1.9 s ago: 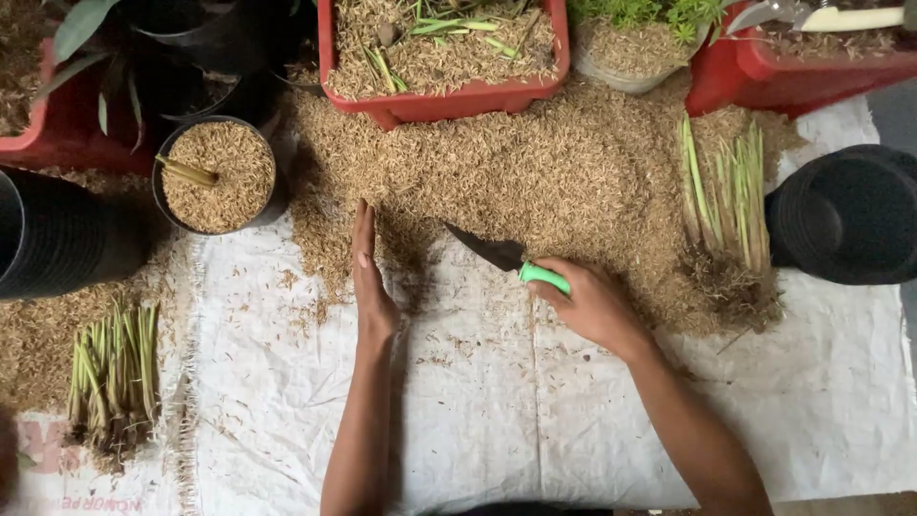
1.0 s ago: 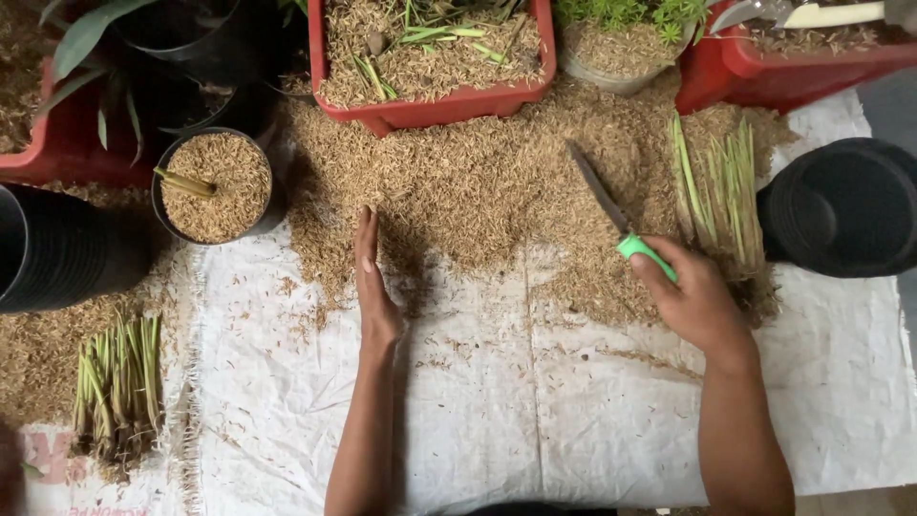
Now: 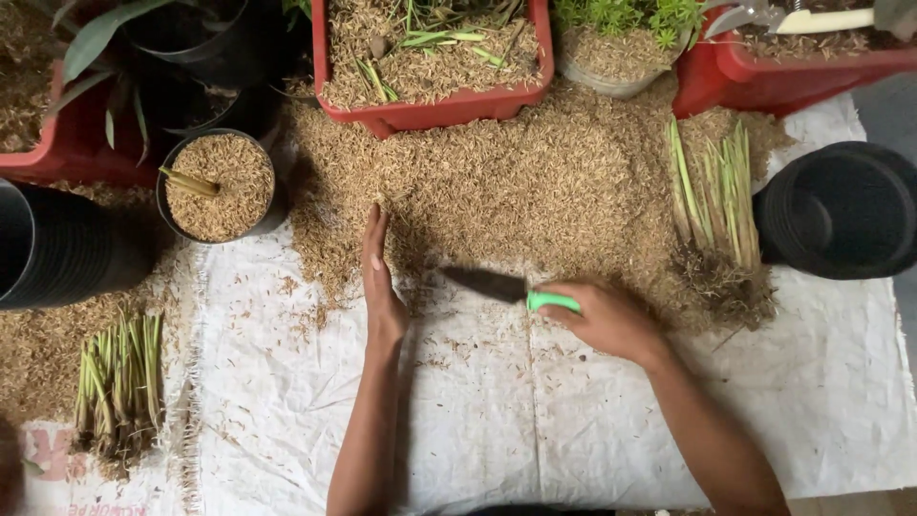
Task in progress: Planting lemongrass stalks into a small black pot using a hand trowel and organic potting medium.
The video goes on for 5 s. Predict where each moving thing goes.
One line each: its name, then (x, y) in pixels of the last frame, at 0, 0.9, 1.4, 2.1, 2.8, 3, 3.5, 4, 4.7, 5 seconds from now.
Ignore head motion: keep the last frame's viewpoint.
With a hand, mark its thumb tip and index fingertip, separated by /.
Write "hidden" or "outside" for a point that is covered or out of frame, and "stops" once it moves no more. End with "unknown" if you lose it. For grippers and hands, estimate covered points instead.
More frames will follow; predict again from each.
hand trowel with green handle: (512, 290) (421, 249) (408, 251) (402, 254) (387, 277) (460, 284) (622, 227) (609, 221) (567, 235) (649, 206)
small black plastic pot: (847, 209) (847, 209) (869, 204) (518, 303) (498, 259) (498, 259) (493, 263) stops
left hand: (375, 259)/(387, 207) (443, 267)/(441, 278) (431, 268)/(432, 263) (408, 267)/(427, 263) (391, 289)/(438, 286) (462, 310)/(488, 340) (499, 284)/(459, 248) (475, 256)/(448, 227) (466, 261)/(452, 234) (465, 263)/(443, 225)
right hand: (547, 307)/(537, 291) (764, 240)/(806, 201) (804, 239)/(826, 235) (551, 339)/(544, 358) (492, 362)/(490, 322) (492, 355)/(485, 304) (653, 281)/(659, 248) (630, 257)/(635, 236) (615, 272)/(612, 240) (690, 258)/(702, 219)

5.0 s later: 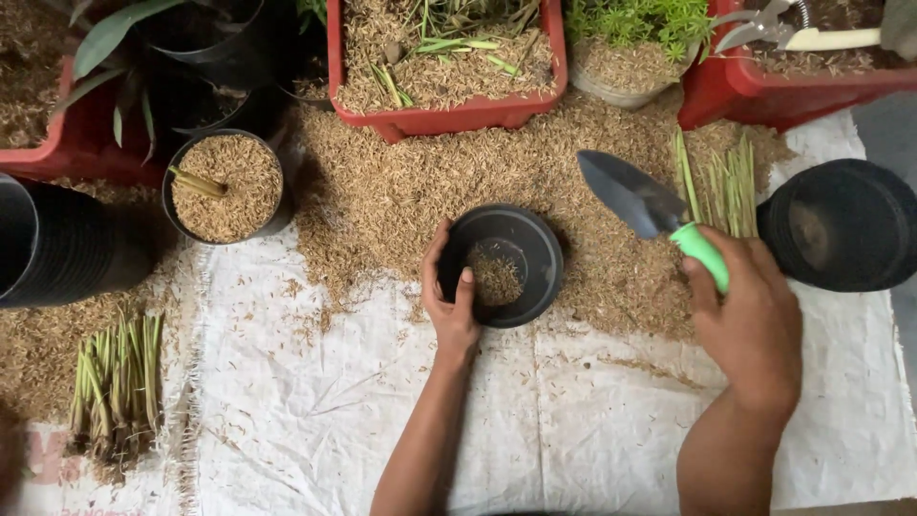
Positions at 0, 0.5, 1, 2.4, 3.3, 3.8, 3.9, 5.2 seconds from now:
hand trowel with green handle: (653, 215) (678, 236) (621, 219) (625, 217) (619, 217) (588, 224) (608, 217) (634, 233)
right hand: (694, 268)/(706, 229) (715, 280)/(719, 251) (645, 250)/(647, 237) (650, 253)/(647, 241) (657, 265)/(666, 229) (626, 271)/(631, 230) (636, 266)/(647, 228) (662, 264)/(667, 252)

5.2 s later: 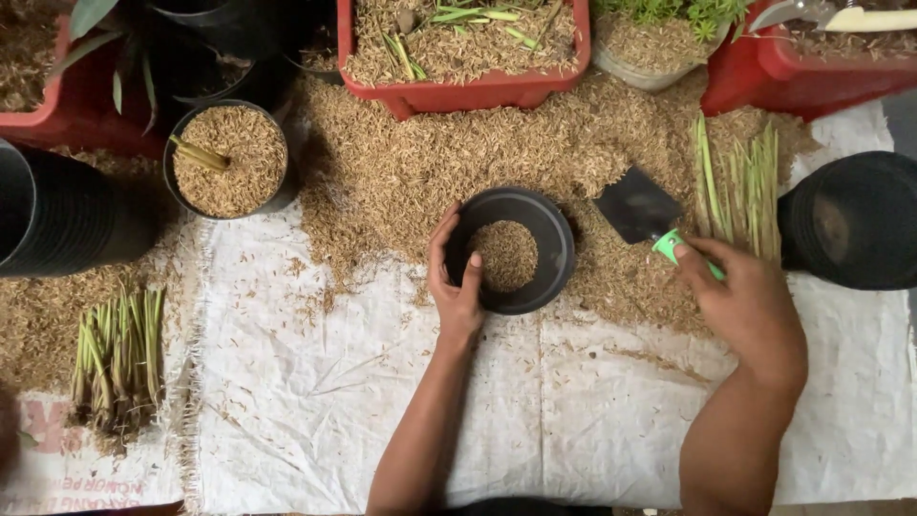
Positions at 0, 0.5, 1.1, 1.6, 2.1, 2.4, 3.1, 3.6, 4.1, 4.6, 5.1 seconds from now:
hand trowel with green handle: (652, 222) (597, 212) (553, 238) (543, 235) (554, 238) (537, 245) (561, 233) (544, 250) (542, 246) (535, 248) (527, 267)
right hand: (681, 256)/(686, 243) (621, 265)/(609, 248) (533, 234)/(516, 217) (537, 238)/(542, 222) (550, 238)/(538, 229) (546, 250)/(524, 237) (559, 233)/(550, 223) (551, 249)/(529, 236) (546, 249)/(525, 236) (548, 256)/(524, 239) (534, 265)/(515, 254)

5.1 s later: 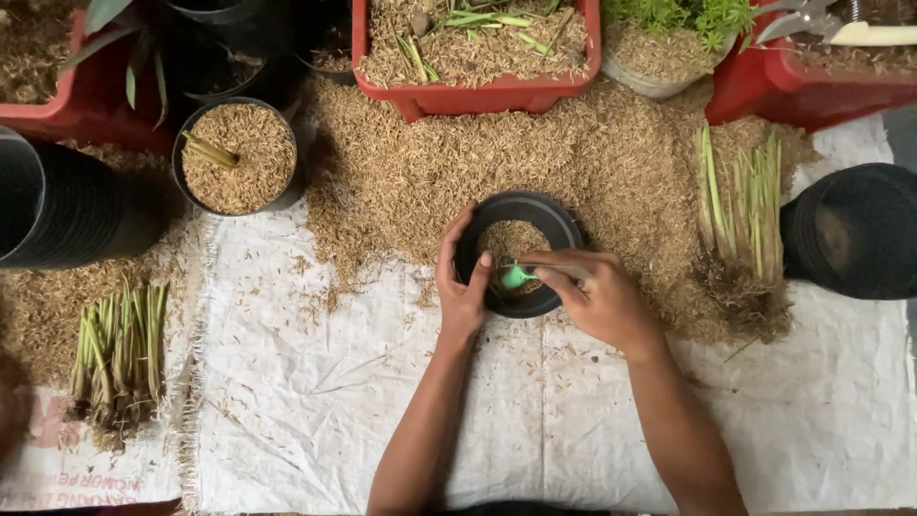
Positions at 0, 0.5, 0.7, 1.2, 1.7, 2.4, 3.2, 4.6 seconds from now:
hand trowel with green handle: (533, 269) (553, 265) (535, 270) (549, 262) (545, 244) (641, 215) (636, 192) (628, 186)
right hand: (540, 268)/(521, 257) (553, 261)/(536, 249) (544, 274)/(523, 262) (553, 263)/(540, 249) (548, 247)/(532, 233) (630, 219)/(643, 195) (640, 207)/(673, 159) (716, 233)/(712, 224)

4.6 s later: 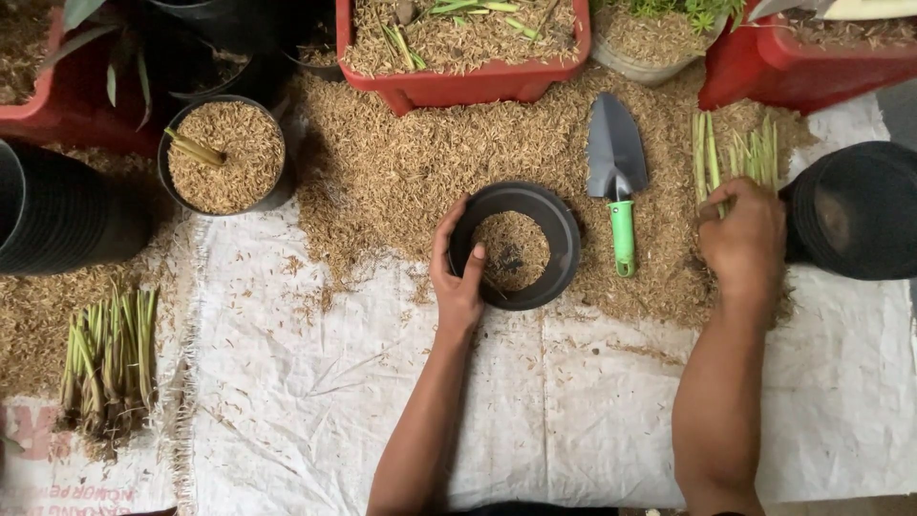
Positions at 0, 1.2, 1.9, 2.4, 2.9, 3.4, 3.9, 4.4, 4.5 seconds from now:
hand trowel with green handle: (618, 175) (618, 175) (618, 175) (618, 175) (618, 175) (618, 175) (618, 175) (654, 175) (663, 177)
lemongrass stalk with roots: (724, 201) (778, 166) (540, 206) (531, 222) (532, 226) (528, 230) stops
left hand: (484, 242)/(465, 204) (486, 242)/(467, 202) (486, 245)/(466, 207) (486, 243)/(466, 205) (508, 256)/(489, 226) (527, 245)/(521, 230) stops
right hand: (711, 223)/(707, 213) (750, 196)/(757, 176) (528, 224)/(520, 207) (522, 235)/(514, 212) (522, 244)/(514, 222) (524, 244)/(514, 231) (617, 242)/(657, 226) (672, 228)/(670, 208) (682, 233)/(687, 211)

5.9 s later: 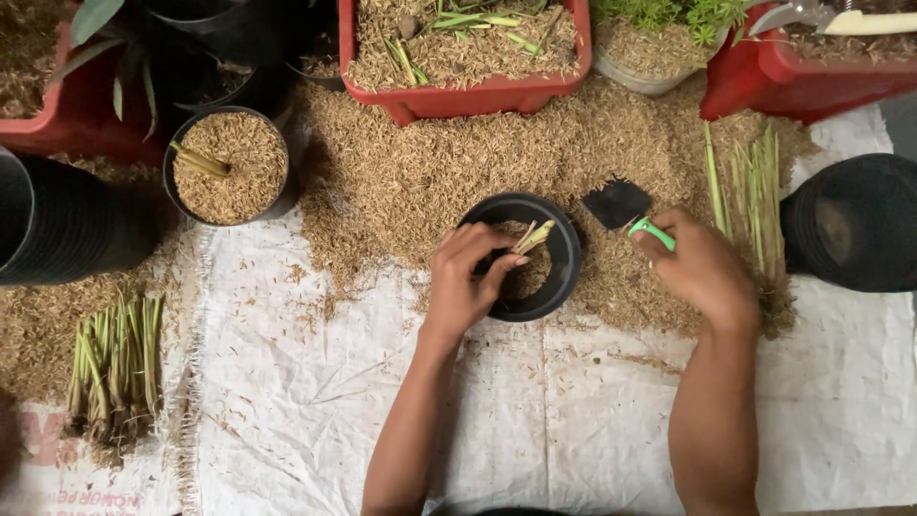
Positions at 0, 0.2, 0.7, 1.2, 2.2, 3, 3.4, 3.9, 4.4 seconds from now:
hand trowel with green handle: (628, 214) (643, 219) (658, 244) (638, 237) (608, 238) (626, 222) (610, 223) (619, 250) (633, 259)
right hand: (643, 243)/(658, 234) (668, 252)/(677, 238) (687, 282)/(698, 271) (663, 263)/(673, 256) (661, 277)/(664, 241) (650, 256)/(665, 233) (636, 246)/(630, 254) (666, 291)/(679, 259) (661, 275)/(669, 306)

